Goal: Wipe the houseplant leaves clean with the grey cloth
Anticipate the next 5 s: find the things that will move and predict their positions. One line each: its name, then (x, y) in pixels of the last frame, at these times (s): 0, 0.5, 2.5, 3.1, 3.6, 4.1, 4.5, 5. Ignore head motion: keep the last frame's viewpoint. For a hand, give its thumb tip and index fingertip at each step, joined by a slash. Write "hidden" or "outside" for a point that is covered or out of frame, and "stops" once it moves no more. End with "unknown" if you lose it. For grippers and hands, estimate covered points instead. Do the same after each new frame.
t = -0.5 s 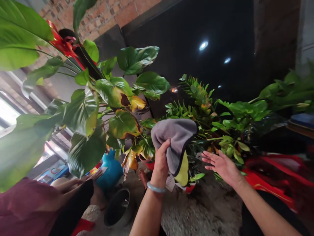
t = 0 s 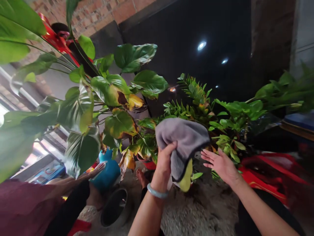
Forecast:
grey and yellow cloth: (182, 143) (188, 162) (193, 192) (162, 182) (161, 185) (166, 186) (141, 154) (154, 158)
left hand: (174, 139)/(170, 134) (181, 160)/(177, 151) (188, 192)/(182, 175) (156, 182)/(153, 172) (159, 181)/(155, 177) (165, 183)/(161, 179) (142, 156)/(135, 154) (153, 163)/(152, 159)
right hand: (217, 147)/(203, 151) (217, 147)/(204, 152) (214, 150)/(202, 154) (214, 150)/(204, 155) (214, 151)/(203, 154) (209, 152)/(199, 153) (211, 150)/(201, 152) (212, 151)/(202, 152)

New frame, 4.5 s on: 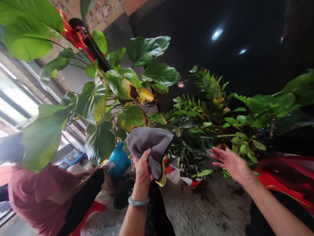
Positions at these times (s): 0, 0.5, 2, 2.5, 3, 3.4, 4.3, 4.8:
grey and yellow cloth: (151, 147) (164, 152) (213, 187) (213, 191) (209, 184) (182, 147) (206, 176) (207, 189)
left hand: (152, 149)/(144, 146) (162, 156)/(161, 153) (209, 180)/(201, 167) (207, 184)/(203, 170) (206, 181)/(200, 167) (180, 151)/(178, 147) (197, 178)/(192, 161) (201, 191)/(197, 169)
right hand: (224, 147)/(212, 149) (225, 148)/(214, 149) (228, 147)/(215, 151) (231, 146)/(217, 150) (229, 146)/(217, 151) (232, 146)/(218, 150) (231, 147)/(218, 151) (226, 149)/(217, 152)

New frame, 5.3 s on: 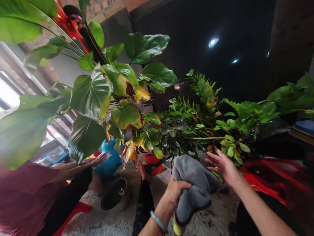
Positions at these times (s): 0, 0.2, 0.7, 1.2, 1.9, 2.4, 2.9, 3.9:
grey and yellow cloth: (192, 185) (177, 150) (180, 163) (174, 171) (144, 152) (145, 152) hidden hidden
left hand: (189, 183)/(185, 166) (174, 157)/(171, 147) (175, 168)/(173, 155) (168, 176)/(165, 160) (145, 154)/(142, 151) (147, 155)/(140, 150) unknown

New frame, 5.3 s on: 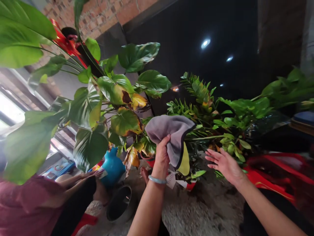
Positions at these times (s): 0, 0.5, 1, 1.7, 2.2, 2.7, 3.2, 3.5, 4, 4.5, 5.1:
grey and yellow cloth: (172, 137) (176, 140) (188, 152) (172, 143) (174, 147) (170, 151) (167, 161) (161, 175) (157, 161) (156, 156) (174, 151)
left hand: (173, 137)/(171, 135) (178, 140)/(176, 137) (185, 153)/(178, 145) (175, 148)/(168, 144) (175, 151)/(169, 145) (168, 156)/(162, 149) (162, 164)/(162, 158) (164, 171)/(160, 166) (161, 163)/(158, 159) (157, 158)/(154, 155) (174, 153)/(171, 150)

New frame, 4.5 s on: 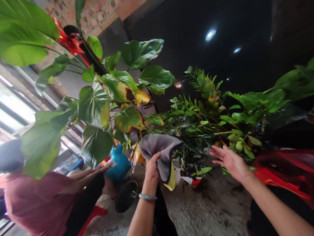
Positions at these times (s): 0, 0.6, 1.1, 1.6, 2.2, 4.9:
grey and yellow cloth: (160, 153) (179, 148) (179, 138) (179, 135) (183, 139) (226, 203)
left hand: (162, 155)/(159, 152) (179, 150)/(176, 147) (184, 140)/(178, 137) (182, 138)/(176, 135) (185, 144)/(179, 139) outside/(234, 202)
right hand: (221, 147)/(211, 148) (222, 145)/(212, 147) (222, 146)/(213, 148) (221, 146)/(213, 149) (222, 146)/(214, 149) (222, 197)/(225, 193)

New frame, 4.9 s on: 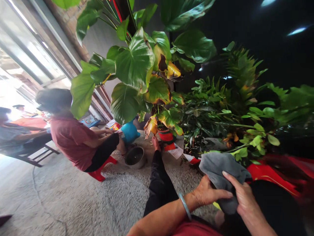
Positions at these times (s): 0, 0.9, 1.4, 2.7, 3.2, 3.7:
grey and yellow cloth: (223, 176) (225, 176) (221, 176) (215, 138) (208, 133) (203, 132)
left hand: (240, 198)/(231, 176) (242, 201)/(235, 180) (235, 200)/(228, 180) (193, 139)/(193, 138) (184, 141)/(186, 140) (180, 138)/(182, 139)
right hand: (221, 171)/(222, 171) (223, 171)/(223, 170) (221, 170)/(219, 169) (214, 133)/(216, 134) (207, 129)/(209, 129) (200, 130)/(203, 132)

